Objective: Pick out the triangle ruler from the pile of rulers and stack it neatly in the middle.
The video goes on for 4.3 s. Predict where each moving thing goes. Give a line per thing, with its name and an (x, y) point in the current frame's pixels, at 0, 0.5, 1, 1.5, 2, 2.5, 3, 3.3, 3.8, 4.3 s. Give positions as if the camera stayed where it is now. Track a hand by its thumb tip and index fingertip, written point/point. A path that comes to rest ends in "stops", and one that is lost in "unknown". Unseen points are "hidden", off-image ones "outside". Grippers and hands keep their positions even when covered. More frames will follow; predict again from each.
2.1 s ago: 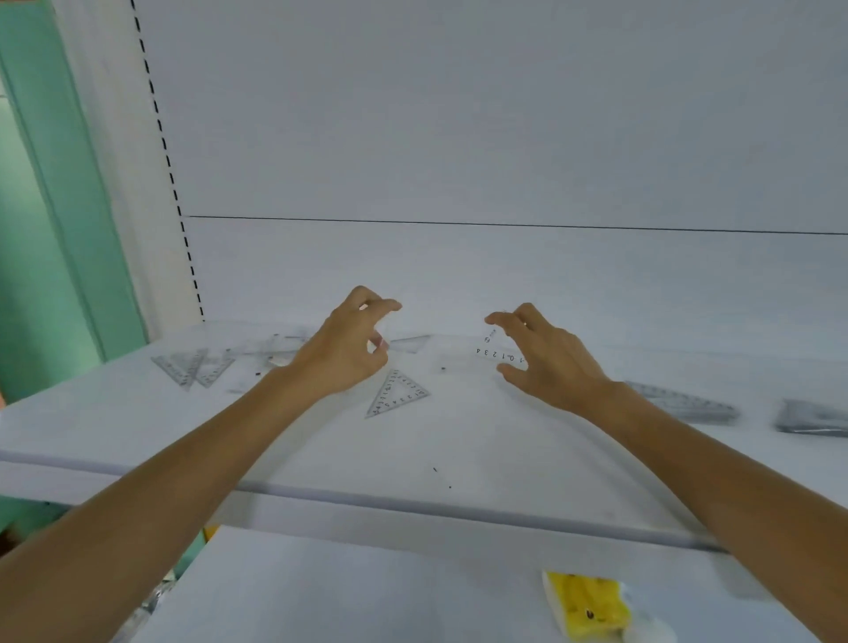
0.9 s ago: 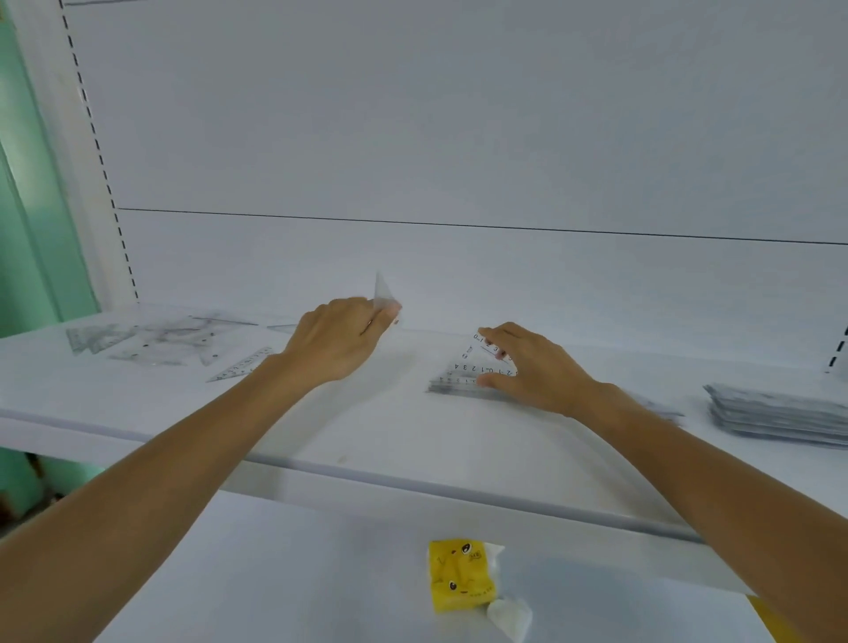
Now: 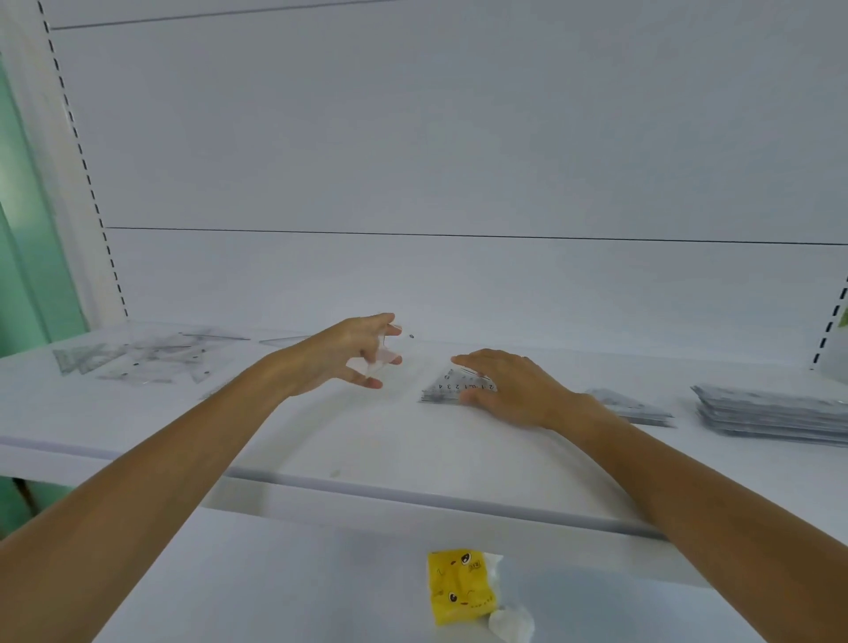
clear triangle ruler: (395, 345) (399, 336) (464, 343) (475, 363) (474, 381) (480, 383) (438, 387) hidden hidden hidden
clear numbered triangle ruler: (456, 382) (449, 384) (479, 387) (479, 387) hidden hidden hidden hidden hidden hidden
left hand: (390, 356)/(400, 318) (390, 361)/(386, 293) (446, 361)/(442, 342) (458, 374)/(456, 358) (457, 388)/(452, 372) (470, 389)/(460, 369) (408, 341)/(408, 337) (212, 353)/(221, 355) (112, 367)/(120, 354) (139, 376)/(143, 365)
right hand: (460, 388)/(452, 354) (461, 389)/(451, 363) (487, 452)/(476, 434) (485, 456)/(473, 437) (486, 454)/(474, 437) (485, 454)/(473, 434) (440, 398)/(440, 386) (320, 352)/(323, 342) (174, 368)/(209, 353) (181, 369)/(208, 356)

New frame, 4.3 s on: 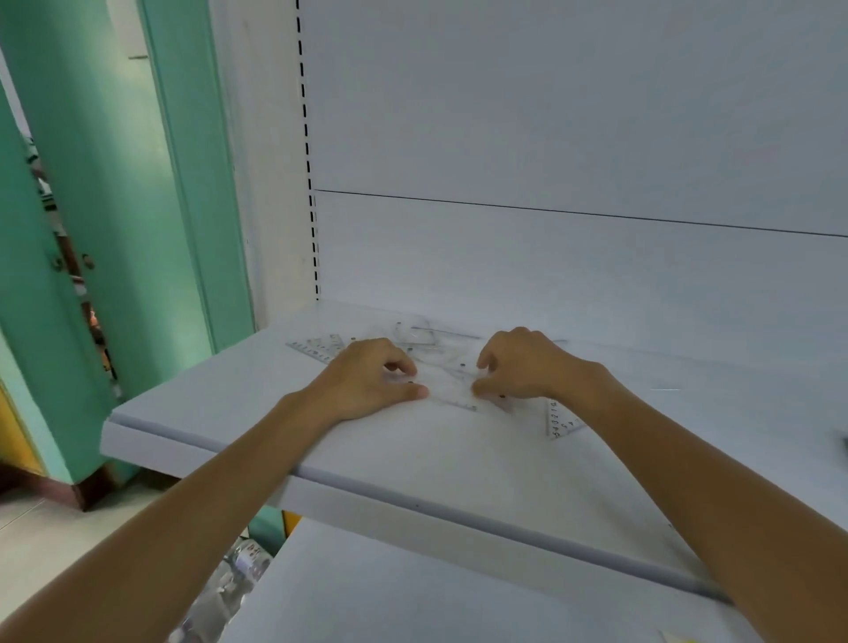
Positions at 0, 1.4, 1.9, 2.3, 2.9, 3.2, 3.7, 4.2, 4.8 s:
clear triangle ruler: hidden (458, 372) (556, 346) (766, 385) outside outside outside outside outside
clear triangle ruler: (462, 377) (483, 488) (633, 372) outside outside outside outside outside hidden
left hand: (427, 389)/(417, 372) (411, 388)/(434, 376) (525, 352)/(547, 335) (673, 347)/(718, 330) outside outside outside outside outside
right hand: (470, 384)/(480, 365) (477, 532)/(493, 480) (664, 387)/(642, 397) outside outside outside outside outside outside

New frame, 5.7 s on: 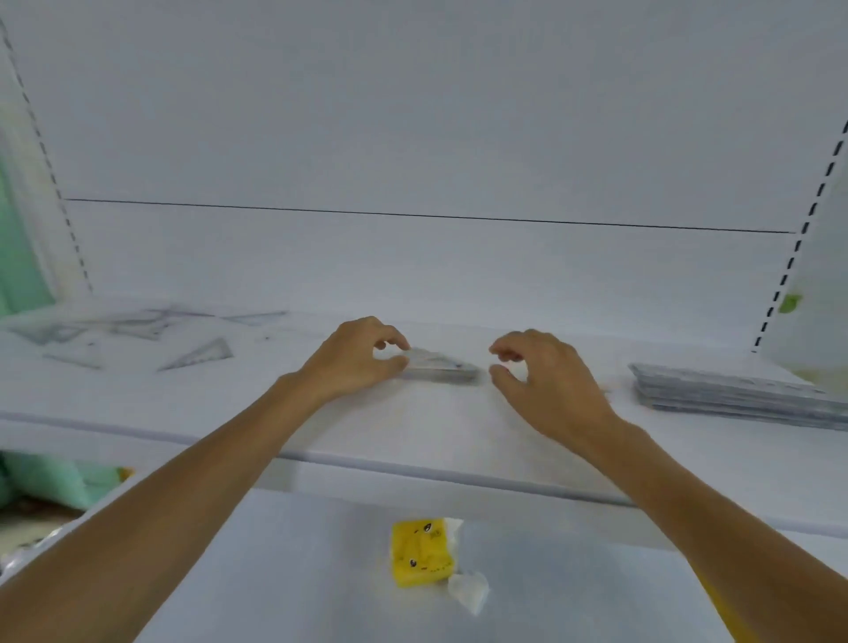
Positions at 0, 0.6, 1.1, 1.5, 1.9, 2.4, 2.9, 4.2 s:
clear triangle ruler: (77, 355) (77, 355) (56, 362) (89, 369) (29, 401) (94, 349) (354, 331) (421, 345)
clear numbered isosceles triangle ruler: (203, 354) (203, 354) (200, 356) (191, 360) (104, 401) (194, 356) (478, 348) (537, 375)
left hand: (405, 360)/(410, 351) (80, 359)/(95, 348) (85, 366)/(90, 348) (97, 372)/(131, 355) (46, 450)/(105, 373) (104, 352)/(146, 325) (354, 362)/(361, 311) (407, 363)/(404, 327)
right hand: (491, 358)/(487, 342) (222, 339)/(233, 327) (185, 352)/(211, 342) (211, 368)/(210, 362) (48, 428)/(129, 370) (213, 367)/(208, 366) (472, 357)/(494, 332) (533, 381)/(539, 362)

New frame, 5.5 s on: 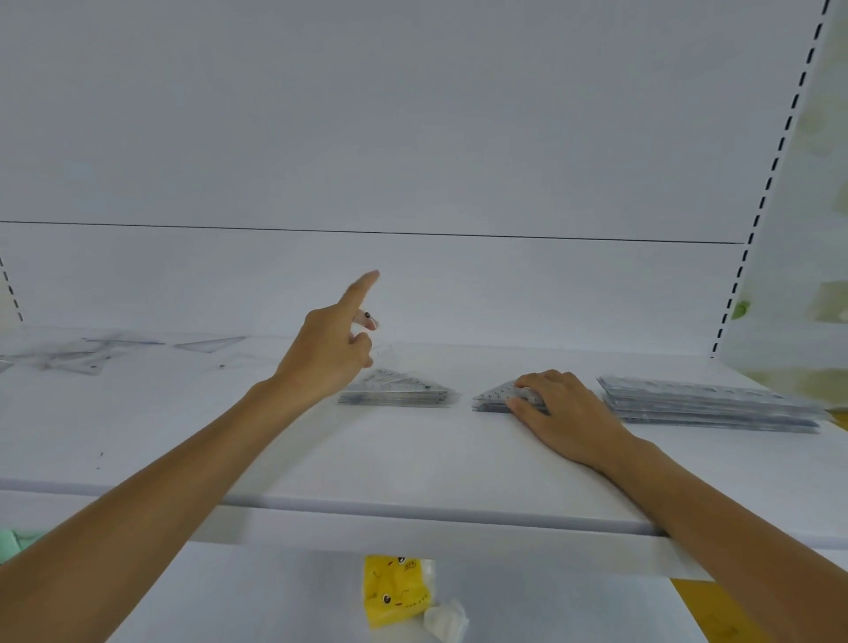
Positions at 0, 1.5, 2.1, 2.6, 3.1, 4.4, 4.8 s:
clear triangle ruler: (372, 331) (385, 369) (390, 382) hidden hidden hidden hidden
clear triangle ruler: hidden hidden hidden hidden hidden (9, 347) (1, 319)
left hand: (356, 331)/(381, 274) (358, 357)/(357, 352) (352, 367)/(360, 375) (224, 353)/(233, 368) outside outside outside
right hand: (510, 395)/(512, 379) (407, 466)/(404, 447) (410, 465)/(405, 449) (315, 389)/(317, 371) (88, 355)/(108, 337) (40, 341)/(49, 339) (47, 320)/(57, 323)

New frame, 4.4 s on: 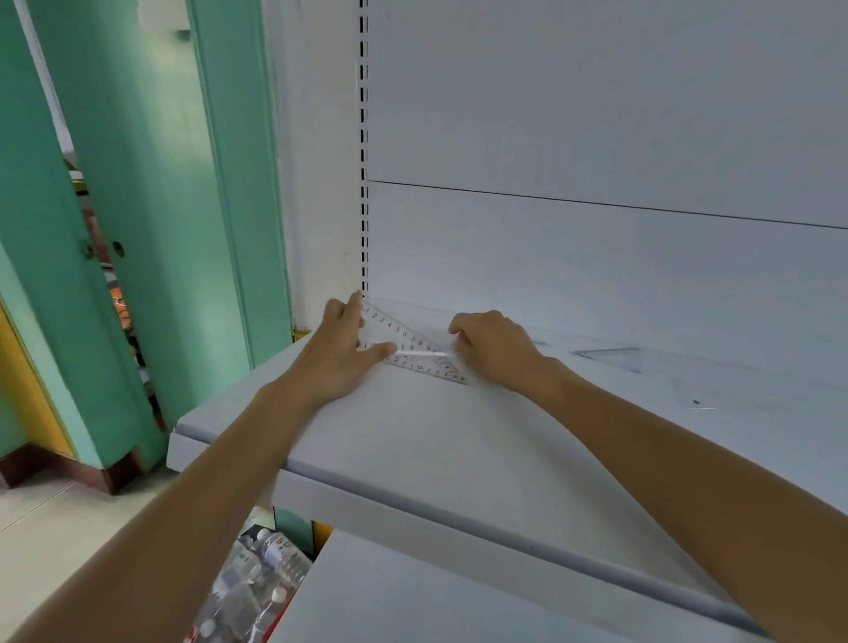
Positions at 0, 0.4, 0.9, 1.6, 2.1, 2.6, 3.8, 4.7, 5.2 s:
clear numbered triangle ruler: (392, 333) (408, 334) (674, 377) outside outside outside outside outside outside
clear triangle ruler: (444, 339) (498, 319) (786, 390) outside outside outside outside hidden hidden
left hand: (395, 342)/(364, 288) (393, 352)/(374, 279) (613, 392)/(611, 324) outside outside outside outside outside (538, 368)/(528, 346)
right hand: (465, 335)/(456, 329) (534, 324)/(527, 326) (801, 410)/(800, 365) outside outside outside outside outside (723, 383)/(709, 370)

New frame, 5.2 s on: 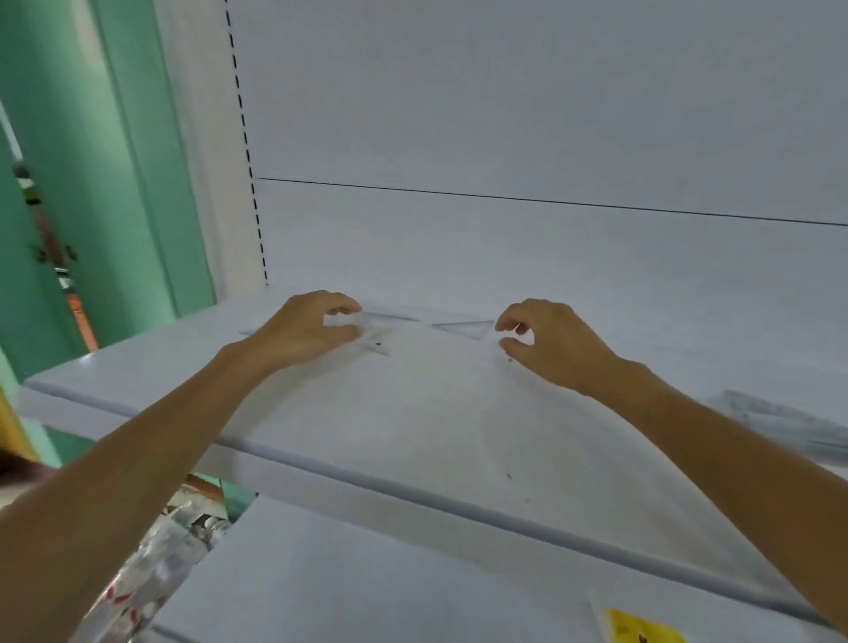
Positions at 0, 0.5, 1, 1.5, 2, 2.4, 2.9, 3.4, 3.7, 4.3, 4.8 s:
clear numbered triangle ruler: (296, 337) (284, 332) (284, 327) (270, 302) (328, 320) (332, 327) (441, 330) (697, 385) (733, 419) (706, 404) (736, 389)
clear triangle ruler: hidden (351, 325) (357, 317) (410, 320) (421, 325) (435, 317) (534, 311) (821, 366) (819, 393) (762, 407) (794, 417)
left hand: (361, 331)/(362, 314) (291, 337)/(293, 313) (291, 340)/(285, 319) (278, 310)/(266, 275) (335, 345)/(333, 287) (345, 351)/(335, 288) (446, 346)/(445, 297) (684, 405)/(641, 331) (712, 440)/(666, 366) (682, 420)/(636, 367) (706, 406)/(663, 344)
right hand: (500, 336)/(497, 326) (341, 333)/(356, 314) (349, 338)/(370, 302) (404, 336)/(418, 295) (437, 331)/(431, 333) (438, 331)/(427, 345) (547, 317)/(560, 319) outside/(823, 354) (847, 407)/(819, 388) (777, 416)/(756, 391) (841, 428)/(807, 395)

